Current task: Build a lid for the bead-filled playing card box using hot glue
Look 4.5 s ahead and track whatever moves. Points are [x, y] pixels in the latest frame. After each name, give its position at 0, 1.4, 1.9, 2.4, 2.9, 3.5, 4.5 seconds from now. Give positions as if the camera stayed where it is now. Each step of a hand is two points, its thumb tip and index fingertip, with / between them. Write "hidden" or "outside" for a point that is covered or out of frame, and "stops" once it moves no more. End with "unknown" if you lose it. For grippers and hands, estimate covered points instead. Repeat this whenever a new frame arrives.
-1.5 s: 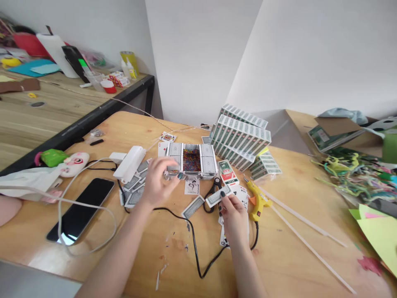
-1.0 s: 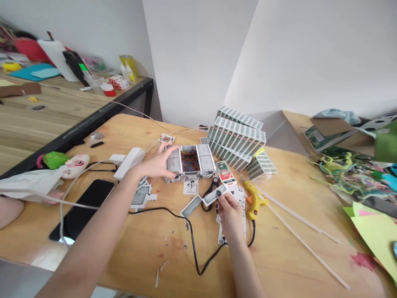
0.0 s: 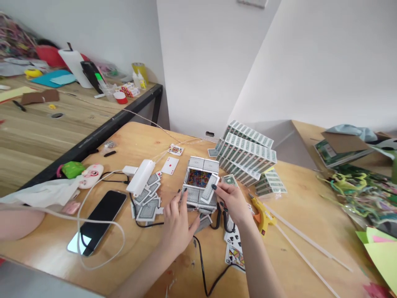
folded playing card strip: [210, 188] [190, 179] [190, 177] stops
left hand: [195, 214]/[187, 193] [188, 211]/[186, 194] [188, 211]/[186, 194] [188, 211]/[186, 193] [182, 204]/[181, 189] [190, 195]/[186, 177] [189, 194]/[186, 177]
right hand: [213, 186]/[211, 190] [190, 176]/[195, 178] [194, 175]/[195, 178] [196, 175]/[193, 179] [197, 175]/[193, 181] [197, 173]/[192, 178] [197, 173]/[193, 177]

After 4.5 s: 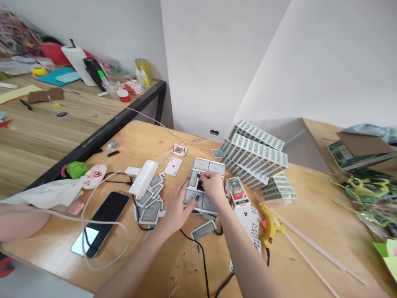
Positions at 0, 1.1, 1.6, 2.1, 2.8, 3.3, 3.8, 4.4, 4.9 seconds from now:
playing card box with beads: [205, 187] [205, 187] [205, 187] [205, 188] [205, 188] [205, 188] [205, 188] [202, 194] [199, 202]
folded playing card strip: [194, 178] [195, 178] [194, 179] [194, 179] [195, 179] [195, 179] [194, 182] [191, 200] [195, 213]
folded playing card strip: [203, 230] [203, 230] [203, 230] [203, 230] [200, 233] [197, 237] [229, 219] [252, 213] [208, 189]
left hand: [193, 198]/[190, 180] [193, 198]/[191, 180] [193, 198]/[191, 180] [193, 198]/[190, 179] [179, 199]/[179, 185] [177, 203]/[179, 195] [214, 169]/[221, 162] [197, 176]/[194, 163] [187, 176]/[191, 174]
right hand: [201, 176]/[197, 180] [201, 175]/[197, 178] [200, 179]/[195, 179] [200, 179]/[195, 181] [213, 234]/[201, 233] [206, 237]/[201, 239] [230, 223]/[227, 225] [259, 220]/[256, 224] [218, 188]/[217, 195]

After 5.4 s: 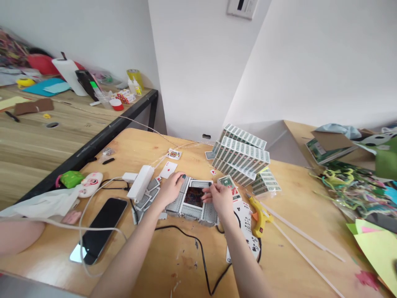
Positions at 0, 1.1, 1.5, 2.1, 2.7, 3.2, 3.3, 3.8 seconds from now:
left hand: [183, 178]/[186, 176] [185, 179]/[188, 175] [195, 187]/[202, 181] [197, 187]/[202, 182] [197, 187]/[203, 184] stops
right hand: [209, 184]/[208, 189] [204, 185]/[208, 182] [204, 184]/[206, 182] [217, 186]/[216, 182] [213, 185]/[208, 182] [213, 185]/[208, 182] [213, 185]/[208, 182] [209, 185]/[206, 182]

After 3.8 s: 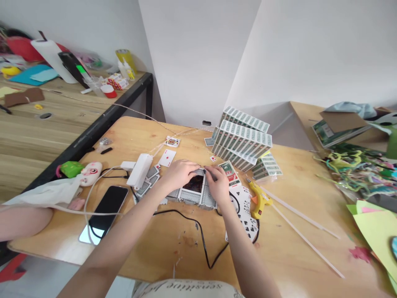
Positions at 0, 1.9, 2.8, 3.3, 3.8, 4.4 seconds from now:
playing card box with beads: [193, 187] [191, 174] [192, 181] [194, 175] [194, 180] [193, 185]
folded playing card strip: [190, 196] [190, 182] [190, 181] [189, 180] [196, 191] [194, 193]
folded playing card strip: [198, 172] [193, 160] [199, 159] [202, 158] [196, 164] [193, 168]
left hand: [196, 173]/[203, 169] [175, 190]/[166, 168] [163, 165]/[164, 160] [165, 164]/[168, 157] [171, 192]/[168, 175] [187, 174]/[191, 162]
right hand: [208, 171]/[204, 168] [198, 163]/[196, 159] [201, 164]/[207, 169] [207, 163]/[204, 162] [201, 168]/[196, 161] [199, 170]/[194, 160]

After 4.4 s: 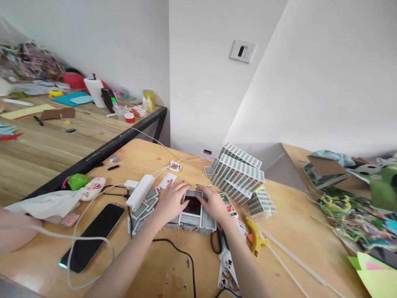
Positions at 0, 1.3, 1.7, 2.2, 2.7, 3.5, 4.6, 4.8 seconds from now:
folded playing card strip: [194, 194] [195, 193] [195, 193] [195, 193] [196, 193] [197, 201] [195, 193] [193, 191]
left hand: [187, 199]/[192, 188] [194, 212]/[197, 206] [191, 222]/[195, 217] [187, 225]/[192, 213] [192, 201]/[195, 192] [194, 201]/[196, 203] [196, 194]/[198, 193] [185, 188]/[191, 187]
right hand: [199, 197]/[196, 186] [259, 235]/[264, 238] [238, 233]/[237, 233] [228, 227]/[227, 227] [226, 230]/[226, 230] [209, 222]/[211, 205] [208, 200]/[202, 193] [205, 199]/[198, 198]

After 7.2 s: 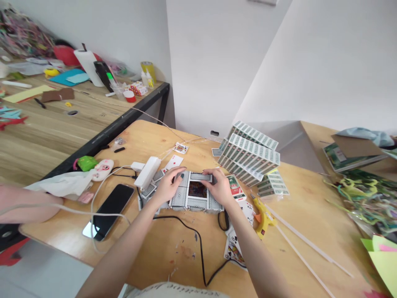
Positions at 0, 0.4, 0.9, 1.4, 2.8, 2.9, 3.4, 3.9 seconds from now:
left hand: [181, 177]/[187, 170] [181, 177]/[186, 170] [181, 177]/[187, 170] [181, 177]/[187, 170] [181, 177]/[187, 170] [181, 177]/[187, 171] [181, 177]/[187, 171] [195, 178]/[199, 174]
right hand: [202, 180]/[204, 175] [198, 180]/[197, 169] [200, 180]/[200, 164] [197, 180]/[198, 164] [200, 180]/[201, 165] [200, 180]/[200, 166] [200, 180]/[198, 172] [200, 180]/[199, 171]

